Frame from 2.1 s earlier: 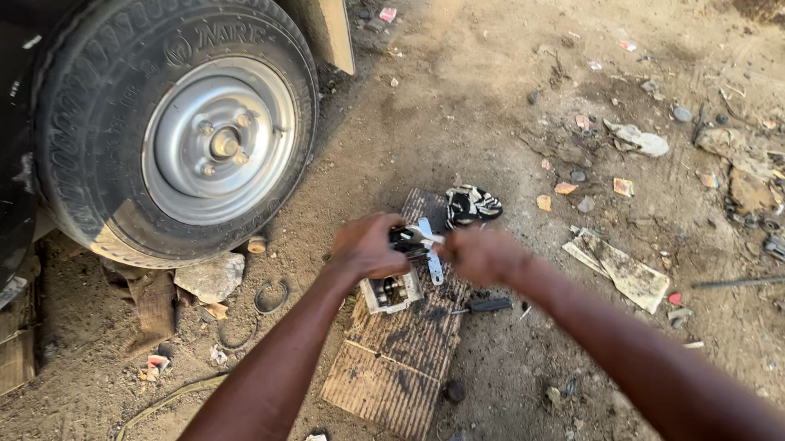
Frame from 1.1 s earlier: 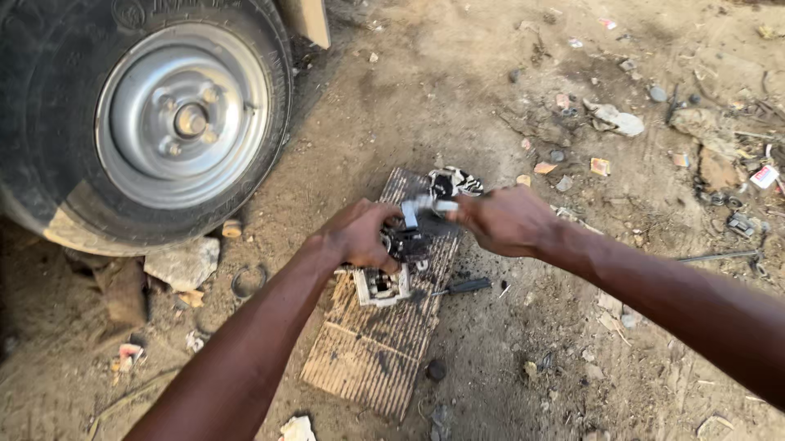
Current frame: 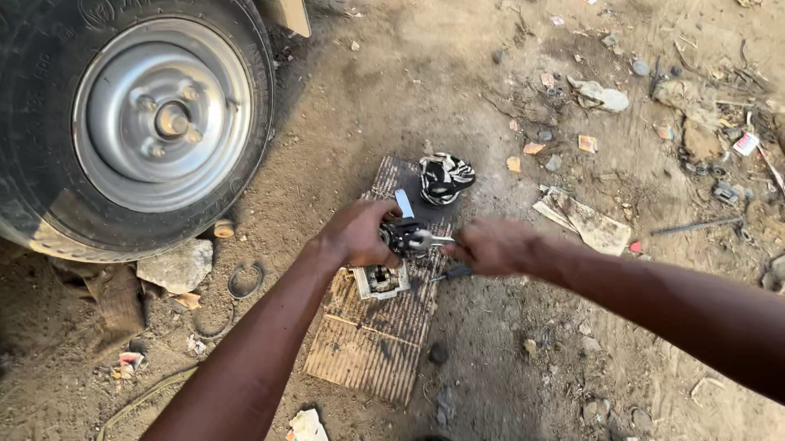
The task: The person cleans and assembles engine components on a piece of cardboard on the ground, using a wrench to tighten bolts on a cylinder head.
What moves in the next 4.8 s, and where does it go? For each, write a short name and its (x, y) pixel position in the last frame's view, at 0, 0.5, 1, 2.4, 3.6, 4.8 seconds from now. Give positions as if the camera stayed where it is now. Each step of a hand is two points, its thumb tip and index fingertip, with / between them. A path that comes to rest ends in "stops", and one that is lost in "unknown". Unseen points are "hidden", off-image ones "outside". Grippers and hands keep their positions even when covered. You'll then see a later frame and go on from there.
finned metal cylinder head: (388, 256) (387, 256) (388, 257) (391, 260) (390, 236) (393, 230)
silver open-end wrench: (448, 241) (453, 188) (447, 240) (442, 235) (412, 226) (420, 225)
left hand: (393, 268)/(397, 224) (393, 268)/(399, 221) (389, 267)/(394, 224) (394, 273)/(396, 219) (389, 252)/(357, 192) (396, 243)/(351, 188)
right hand: (443, 224)/(470, 246) (459, 194)/(468, 190) (446, 224)/(471, 246) (454, 235)/(458, 251) (429, 245)/(425, 243) (423, 238)/(429, 260)

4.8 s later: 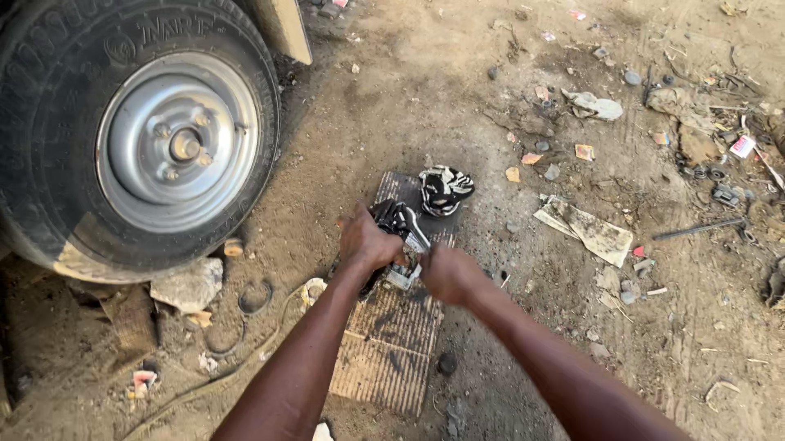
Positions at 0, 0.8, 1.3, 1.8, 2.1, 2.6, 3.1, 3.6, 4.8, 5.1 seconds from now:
finned metal cylinder head: (394, 244) (398, 243) (398, 245) (397, 243) (398, 246) (399, 249) (399, 248) (401, 246) (388, 259) (389, 264)
silver open-end wrench: (420, 238) (450, 171) (468, 162) (430, 211) (450, 173) (456, 159) (430, 215) (466, 153) (444, 247) (474, 189)
left hand: (397, 256)/(351, 205) (398, 256)/(354, 207) (403, 257)/(355, 201) (398, 256)/(358, 211) (404, 260)/(358, 198) (403, 265)/(359, 202) (399, 262)/(359, 210) (400, 264)/(366, 194) (369, 266)/(390, 225) (368, 264)/(399, 227)
right hand: (424, 250)/(430, 271) (446, 191)/(448, 200) (476, 164)/(465, 185) (446, 197)/(445, 207) (447, 202)/(443, 213) (460, 176)/(460, 186) (427, 217)/(447, 225) (441, 197)/(443, 198) (463, 234)/(457, 246) (497, 200)/(490, 214)

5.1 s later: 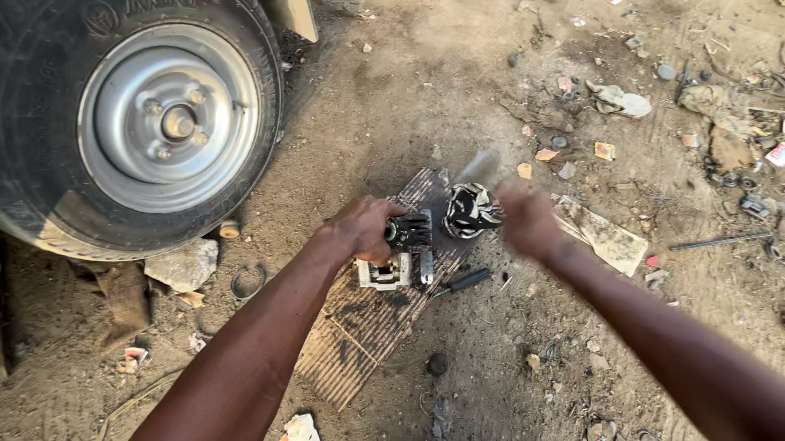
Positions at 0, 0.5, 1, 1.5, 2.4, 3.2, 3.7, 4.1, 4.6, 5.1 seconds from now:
silver open-end wrench: (488, 178) (458, 236) (485, 181) (450, 238) (474, 175) (493, 161) (457, 189) (453, 203) (467, 168) (466, 157)
left hand: (367, 249)/(404, 213) (367, 253)/(405, 218) (365, 247)/(402, 210) (368, 243)/(399, 210) (366, 248)/(399, 213) (371, 246)/(405, 213) (376, 256)/(401, 188) (376, 255)/(397, 189) (369, 246)/(389, 188) (375, 253)/(389, 192)
right hand: (512, 192)/(503, 206) (465, 237)/(489, 248) (485, 193)/(499, 214) (462, 221)/(474, 239) (474, 205)/(498, 218) (477, 193)/(481, 216) (463, 203)/(473, 227) (455, 190)/(462, 219) (453, 190)/(466, 221) (464, 198)/(466, 212)

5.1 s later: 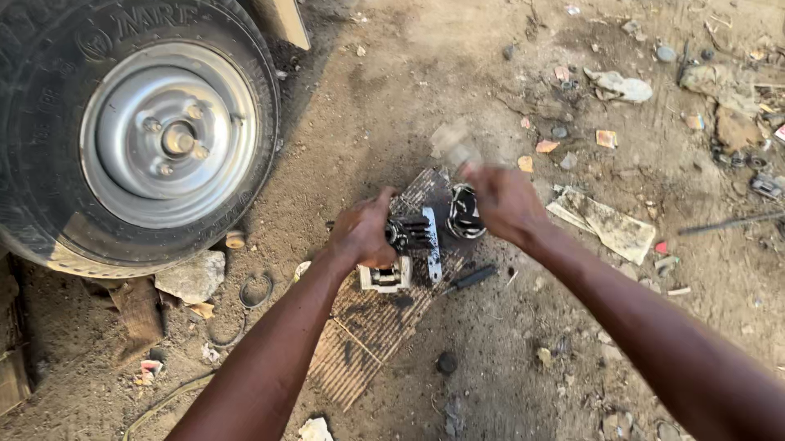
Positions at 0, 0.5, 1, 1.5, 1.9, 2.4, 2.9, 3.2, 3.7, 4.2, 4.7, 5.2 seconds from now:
silver open-end wrench: (464, 157) (439, 192) (429, 214) (433, 223) (433, 187) (441, 195) (433, 212) (438, 180) (464, 185) (433, 237) (443, 245) (443, 245)
flat steel blade: (432, 245) (432, 245) (432, 245) (432, 245) (432, 245) (432, 245) (432, 245) (432, 245) (432, 245) (431, 255) (447, 222) (452, 213)
right hand: (464, 198)/(467, 212) (442, 208)/(470, 228) (434, 216)/(462, 232) (437, 228)/(466, 242) (438, 220)/(468, 242) (448, 216)/(474, 233) (440, 216)/(471, 232) (439, 212)/(471, 234) (472, 190)/(485, 206) (431, 264)/(458, 263) (469, 224)/(473, 235) (515, 207)/(496, 201)

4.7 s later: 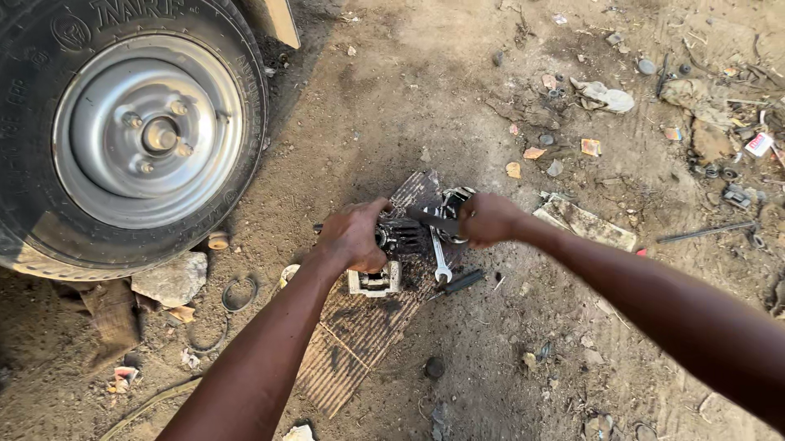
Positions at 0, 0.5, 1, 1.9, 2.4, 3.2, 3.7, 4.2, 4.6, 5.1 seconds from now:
flat steel blade: (442, 223) (453, 214) (458, 225) (437, 229) (434, 238) (420, 257) (426, 256) (432, 253) (423, 258) (437, 259)
left hand: (363, 256)/(386, 208) (367, 255)/(388, 207) (367, 255)/(388, 207) (367, 256)/(388, 208) (372, 256)/(388, 208) (367, 246)/(390, 219) (370, 251)/(393, 225) (379, 250)/(394, 227) (374, 247)/(393, 228) (368, 248)/(393, 217)
right hand: (459, 224)/(463, 235) (507, 208)/(488, 202) (495, 195)/(476, 206) (476, 197)/(469, 199) (496, 216)/(460, 233) (445, 260)/(439, 257) (442, 254)/(442, 258) (445, 247)/(439, 250) (438, 259)/(434, 252) (449, 260)/(447, 254)

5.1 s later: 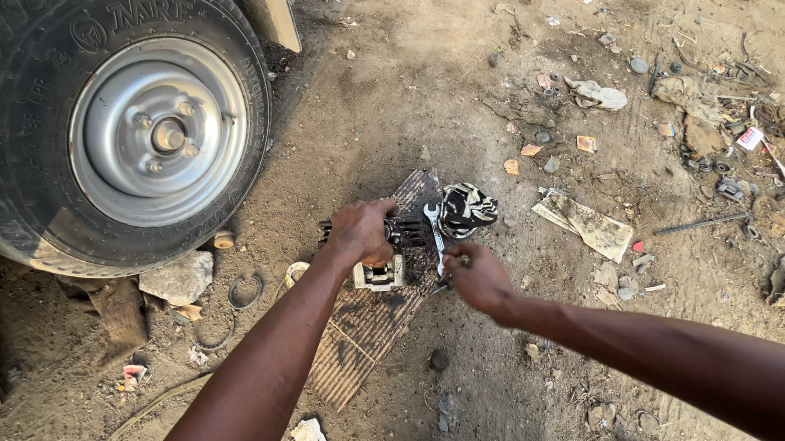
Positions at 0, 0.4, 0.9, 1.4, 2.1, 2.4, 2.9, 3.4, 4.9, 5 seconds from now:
flat steel blade: (434, 252) (426, 245) (424, 247) (429, 243) (433, 239) (428, 248) (422, 243) (412, 250) stops
right hand: (446, 257)/(444, 252) (445, 253)/(437, 253) (431, 258)/(433, 254) (448, 252)/(443, 252) (447, 248)/(447, 240) (442, 254)/(438, 259) (438, 246)/(428, 250) (426, 265)/(420, 253) (421, 259)/(422, 252) (418, 256)/(422, 250)

